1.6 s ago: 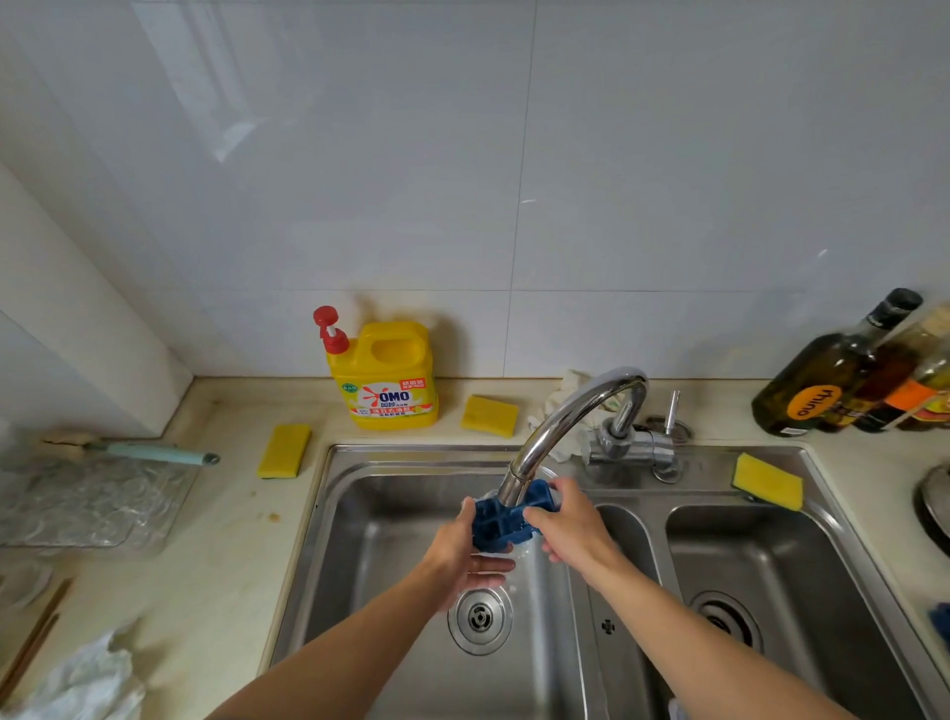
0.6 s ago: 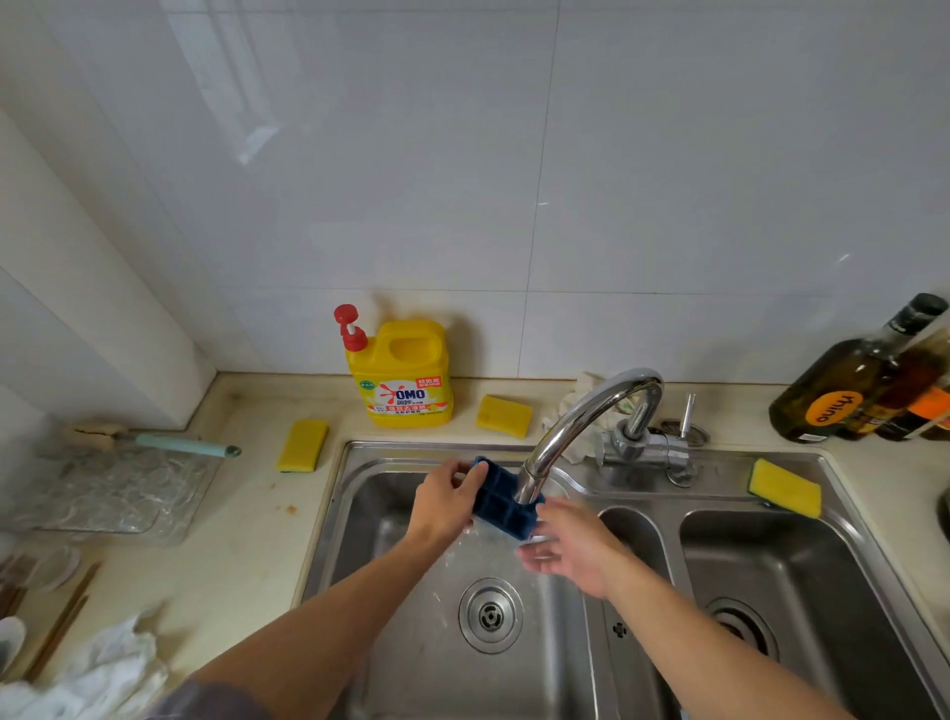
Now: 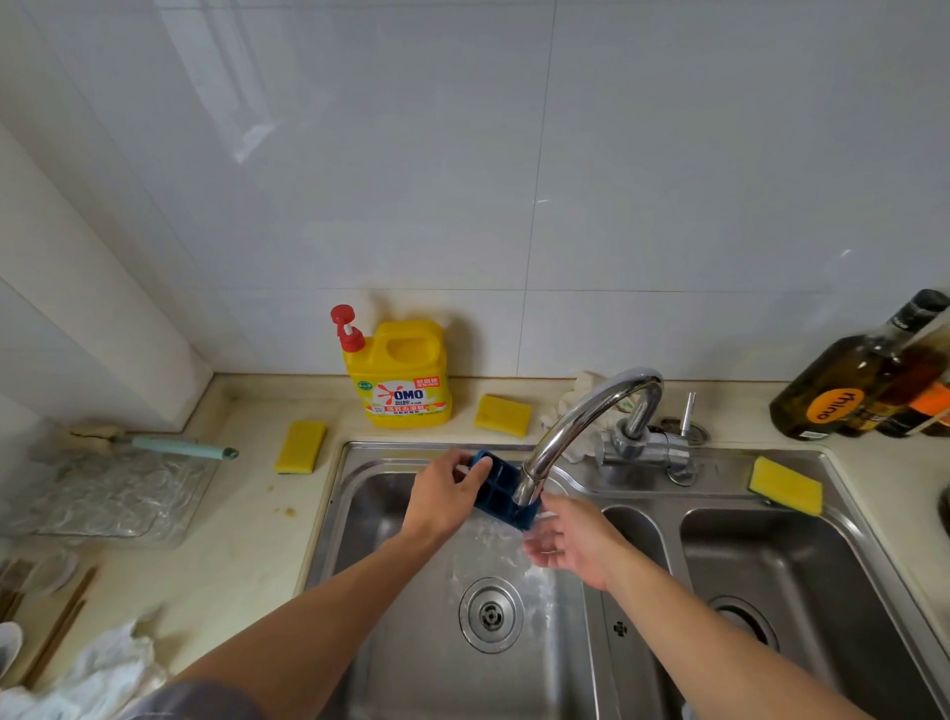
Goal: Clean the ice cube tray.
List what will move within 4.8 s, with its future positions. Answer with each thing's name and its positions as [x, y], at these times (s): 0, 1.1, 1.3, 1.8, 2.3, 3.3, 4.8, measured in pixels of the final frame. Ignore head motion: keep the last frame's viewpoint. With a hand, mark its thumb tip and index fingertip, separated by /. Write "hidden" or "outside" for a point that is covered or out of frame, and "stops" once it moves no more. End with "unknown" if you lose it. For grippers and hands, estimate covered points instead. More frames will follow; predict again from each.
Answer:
blue ice cube tray: [503, 491] [524, 490] [535, 496] [546, 492] [513, 525] [492, 509] [521, 517]
left hand: [484, 457]/[480, 462] [490, 470]/[496, 478] [499, 484]/[509, 494] [515, 484]/[524, 501] [475, 498]/[483, 530] [466, 469]/[465, 491] [481, 470]/[499, 500]
right hand: [541, 501]/[532, 516] [572, 484]/[561, 493] [582, 484]/[570, 490] [593, 476]/[580, 479] [554, 507]/[547, 531] [533, 531]/[521, 538] [551, 490]/[531, 513]

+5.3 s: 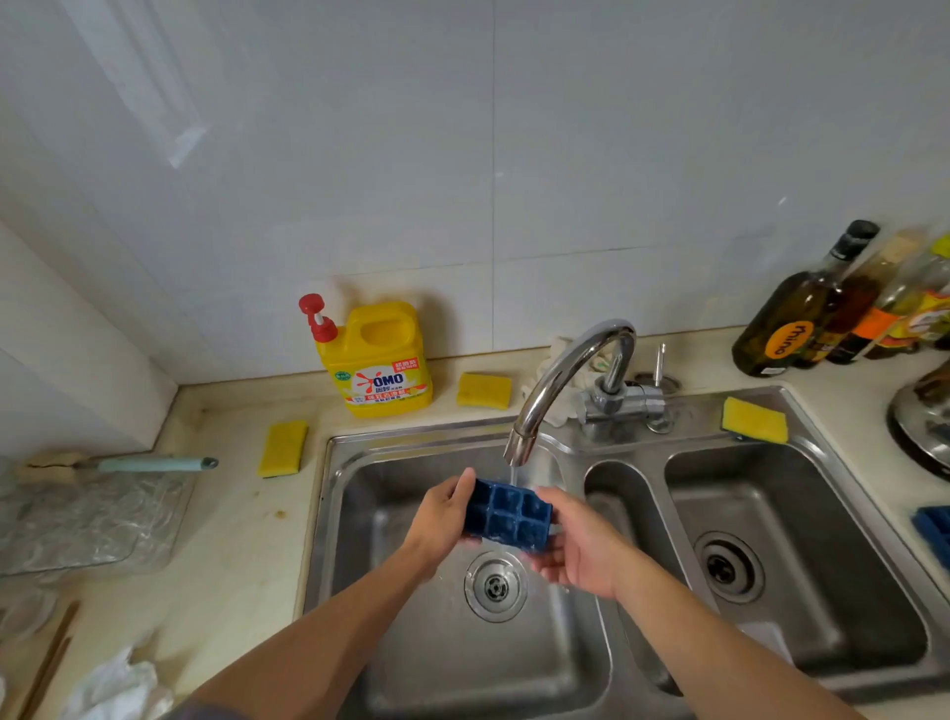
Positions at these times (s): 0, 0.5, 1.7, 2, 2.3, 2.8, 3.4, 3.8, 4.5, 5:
blue ice cube tray: [508, 515] [643, 471] [925, 542] [949, 515] [918, 517] outside outside stops
blue ice cube tray: hidden outside outside outside outside outside outside outside [870, 523] [675, 574]
translucent plastic tray lid: hidden outside outside outside outside outside outside outside [875, 513] [685, 564]
left hand: [470, 468]/[491, 492] [547, 523]/[553, 541] [774, 531]/[771, 534] [824, 516]/[819, 498] [854, 486]/[864, 481] outside outside/[940, 497] outside [815, 469]/[855, 498] [612, 527]/[648, 542]
right hand: [533, 492]/[522, 526] [648, 493]/[663, 466] [933, 562]/[943, 535] outside outside/[938, 541] outside outside outside [899, 533]/[866, 491] [720, 631]/[672, 559]

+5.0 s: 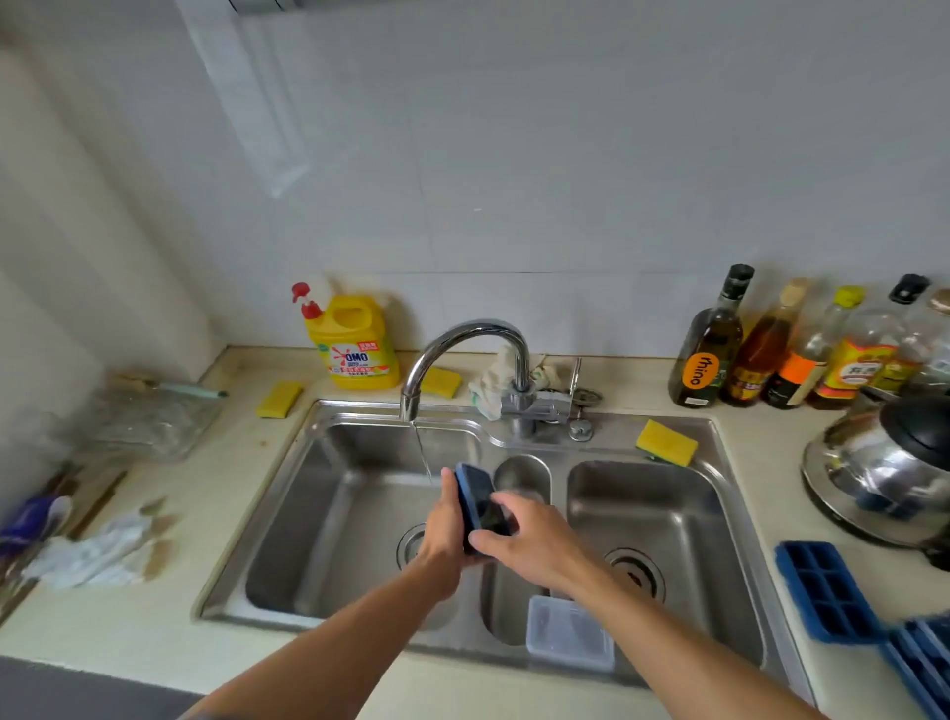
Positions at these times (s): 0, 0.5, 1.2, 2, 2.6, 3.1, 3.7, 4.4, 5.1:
blue ice cube tray: [478, 508] [408, 450] [429, 444] [414, 454] [424, 463] [418, 462] [417, 441] [427, 441] [411, 432]
translucent plastic tray lid: [487, 502] [431, 461] [458, 459] [509, 476] [576, 637] [579, 643] [579, 643] [579, 643] hidden
left hand: [448, 469]/[482, 492] [403, 415]/[429, 448] [441, 412]/[443, 438] [420, 423]/[418, 452] [419, 425]/[424, 457] [405, 422]/[423, 452] [405, 419]/[438, 433] [409, 459]/[426, 452] [409, 450]/[417, 448]
right hand: [469, 535]/[480, 498] [391, 455]/[403, 449] [414, 445]/[432, 441] [471, 482]/[494, 463] [594, 653]/[579, 586] [536, 562]/[555, 503] [425, 453]/[425, 454] [438, 439]/[446, 431] [427, 447]/[423, 438]

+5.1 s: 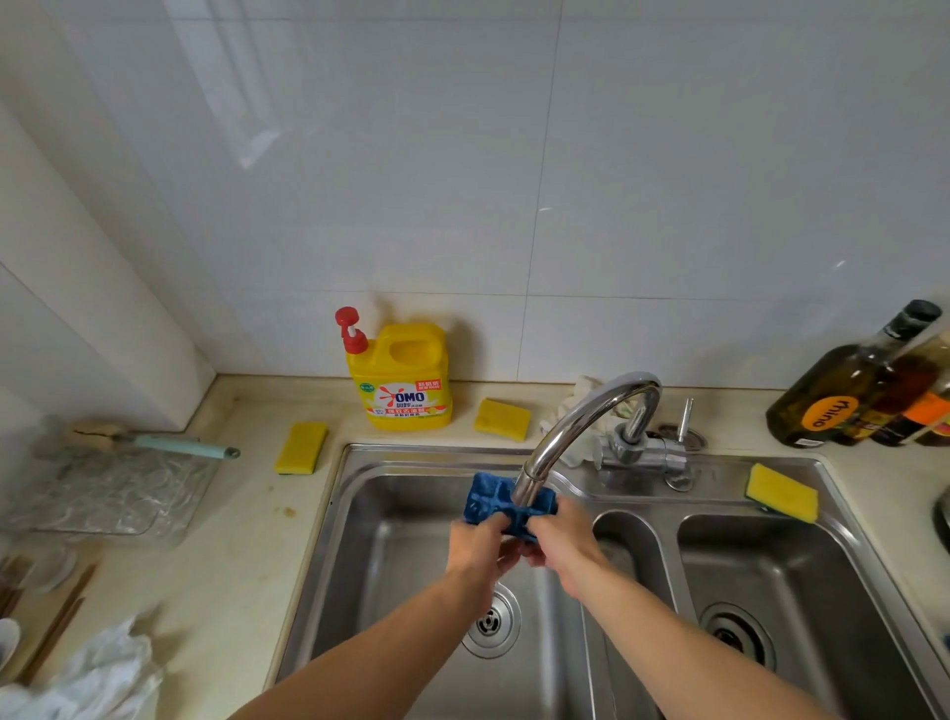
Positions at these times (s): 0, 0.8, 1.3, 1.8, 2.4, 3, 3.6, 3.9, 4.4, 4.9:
blue ice cube tray: [509, 506] [514, 505] [500, 508] [525, 502] [515, 503] [505, 505] [518, 504] [503, 510] [518, 521] [529, 503]
left hand: [508, 530]/[512, 523] [506, 523]/[504, 495] [486, 530]/[502, 506] [506, 515]/[520, 526] [482, 482]/[492, 496] [474, 514]/[487, 487] [497, 507]/[499, 501] [491, 520]/[498, 499] [506, 512]/[513, 500] [505, 529]/[520, 507]
right hand: [533, 525]/[523, 512] [539, 526]/[523, 529] [518, 512]/[521, 505] [531, 502]/[523, 498] [550, 521]/[539, 513] [526, 506]/[532, 500] [550, 515]/[539, 519] [531, 523]/[528, 523] [527, 522]/[519, 523] [535, 506]/[531, 506]

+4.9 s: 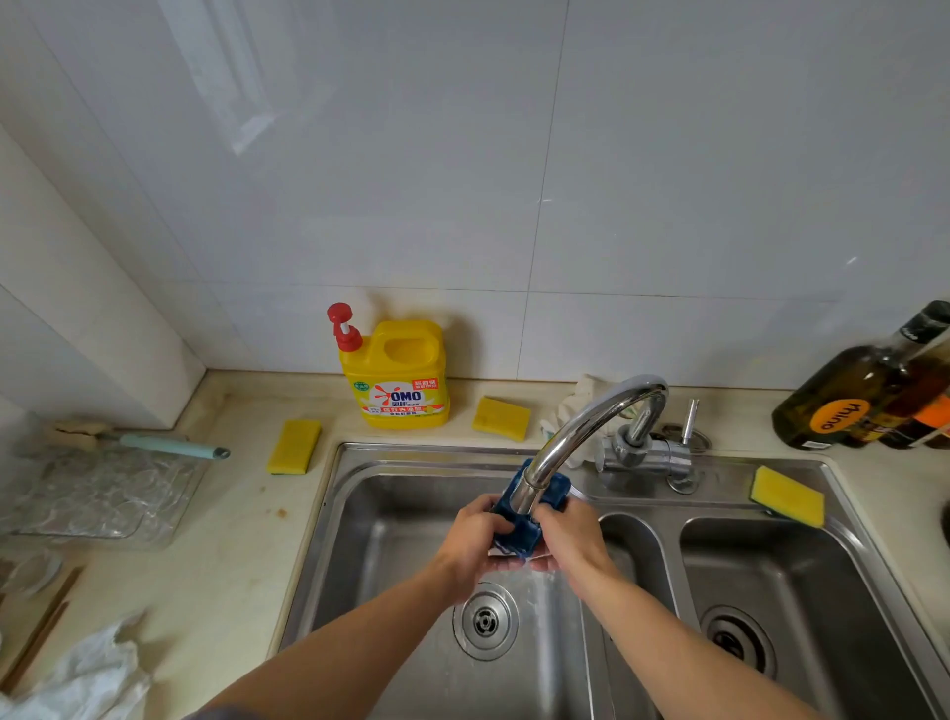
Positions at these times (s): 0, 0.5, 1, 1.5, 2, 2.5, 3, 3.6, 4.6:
blue ice cube tray: [528, 508] [501, 518] [501, 531] [521, 518] [504, 518] [528, 521] [530, 522] [514, 521] [525, 540]
left hand: [503, 534]/[519, 512] [475, 519]/[498, 506] [465, 494]/[502, 518] [465, 474]/[505, 496] [455, 463]/[488, 489] [477, 479]/[515, 511] [479, 479]/[519, 507] [460, 471]/[503, 496] [483, 494]/[500, 520]
right hand: [535, 511]/[530, 510] [518, 496]/[529, 495] [514, 507]/[516, 502] [546, 499]/[542, 506] [531, 491]/[511, 510] [581, 477]/[559, 501] [587, 487]/[563, 504] [561, 489]/[540, 507] [568, 505]/[543, 528]

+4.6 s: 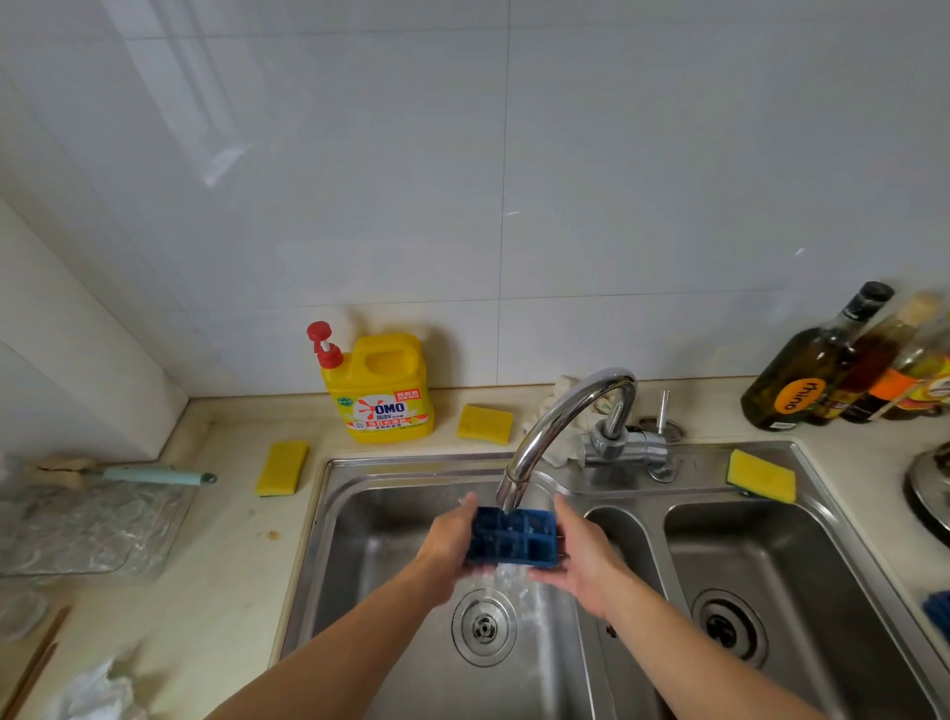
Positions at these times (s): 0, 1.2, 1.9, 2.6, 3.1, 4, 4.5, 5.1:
blue ice cube tray: [514, 537] [574, 550] [806, 513] [845, 601] [815, 582] outside outside outside
left hand: [471, 497]/[489, 521] [498, 559]/[499, 578] [640, 595]/[638, 618] [729, 599]/[729, 611] [741, 583]/[729, 561] [923, 602]/outside outside outside/[930, 560]
right hand: [552, 499]/[530, 524] [585, 566]/[592, 556] [835, 566]/[851, 514] [893, 652]/[892, 603] [865, 617]/[852, 568] outside outside outside

